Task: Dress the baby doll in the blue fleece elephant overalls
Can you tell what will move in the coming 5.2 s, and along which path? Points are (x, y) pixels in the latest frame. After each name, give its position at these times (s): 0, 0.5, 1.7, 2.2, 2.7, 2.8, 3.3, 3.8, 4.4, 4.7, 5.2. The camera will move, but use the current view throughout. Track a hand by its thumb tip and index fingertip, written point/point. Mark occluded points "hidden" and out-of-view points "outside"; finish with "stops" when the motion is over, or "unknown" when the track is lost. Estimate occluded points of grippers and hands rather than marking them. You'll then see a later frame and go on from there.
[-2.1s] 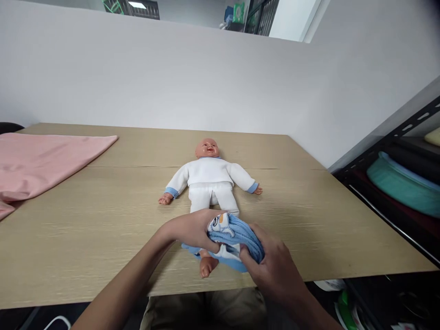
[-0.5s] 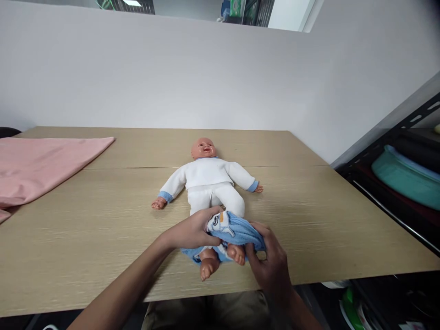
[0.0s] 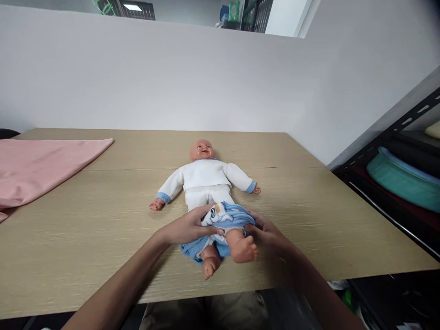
baby doll in white clothes: (206, 182) (204, 182) (204, 173) (205, 173) (207, 173) (206, 174) (206, 172) (206, 171) (206, 169) (204, 170) (205, 173)
blue fleece elephant overalls: (221, 225) (220, 231) (207, 202) (209, 201) (211, 200) (210, 203) (208, 195) (209, 200) (212, 197) (210, 195) (209, 191)
left hand: (224, 233)/(227, 220) (206, 231)/(200, 221) (192, 184)/(188, 191) (191, 187)/(188, 193) (186, 190)/(188, 188) (185, 188)/(188, 187) (187, 168)/(186, 173) (184, 180)/(184, 181) (179, 172)/(182, 175) (178, 174)/(177, 176) (184, 188)/(185, 185)
right hand: (241, 226)/(235, 217) (236, 209)/(234, 212) (218, 183)/(224, 188) (224, 185)/(228, 189) (229, 183)/(222, 182) (229, 181)/(222, 183) (218, 167)/(215, 170) (229, 178)/(227, 182) (228, 166)/(229, 170) (193, 152)/(193, 156) (171, 181)/(158, 181)

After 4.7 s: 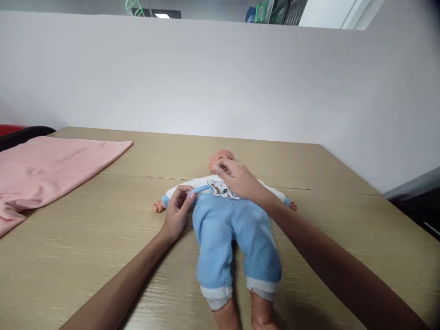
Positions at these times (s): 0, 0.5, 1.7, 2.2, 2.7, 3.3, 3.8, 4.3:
left hand: (195, 193)/(194, 194) (201, 211)/(203, 208) (194, 174)/(191, 176) unknown
right hand: (215, 167)/(213, 172) (186, 196)/(172, 195) (205, 175)/(207, 176) (216, 170)/(220, 176) (218, 171)/(223, 179) (234, 179)/(235, 185) (274, 200)/(274, 189) (282, 202)/(289, 190)

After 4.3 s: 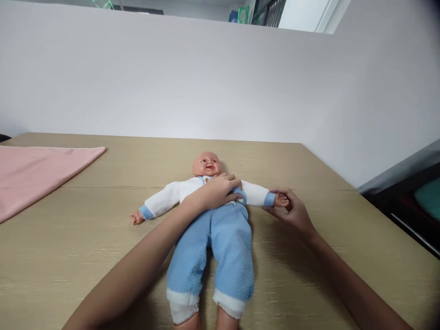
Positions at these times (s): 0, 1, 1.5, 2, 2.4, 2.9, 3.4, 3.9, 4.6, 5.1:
blue fleece elephant overalls: (213, 233) (217, 233) (217, 230) (218, 232) (218, 233) (216, 234) (217, 231) (216, 228) (214, 224) (214, 223)
left hand: (241, 196)/(240, 192) (238, 182)/(236, 182) (234, 177)/(229, 178) (226, 181)/(229, 176) (224, 182)/(229, 176) (206, 188)/(208, 188) (186, 206)/(182, 213) (184, 209)/(184, 213) (178, 208)/(183, 203) (199, 304)/(176, 256)
right hand: (264, 206)/(270, 192) (246, 186)/(243, 194) unknown

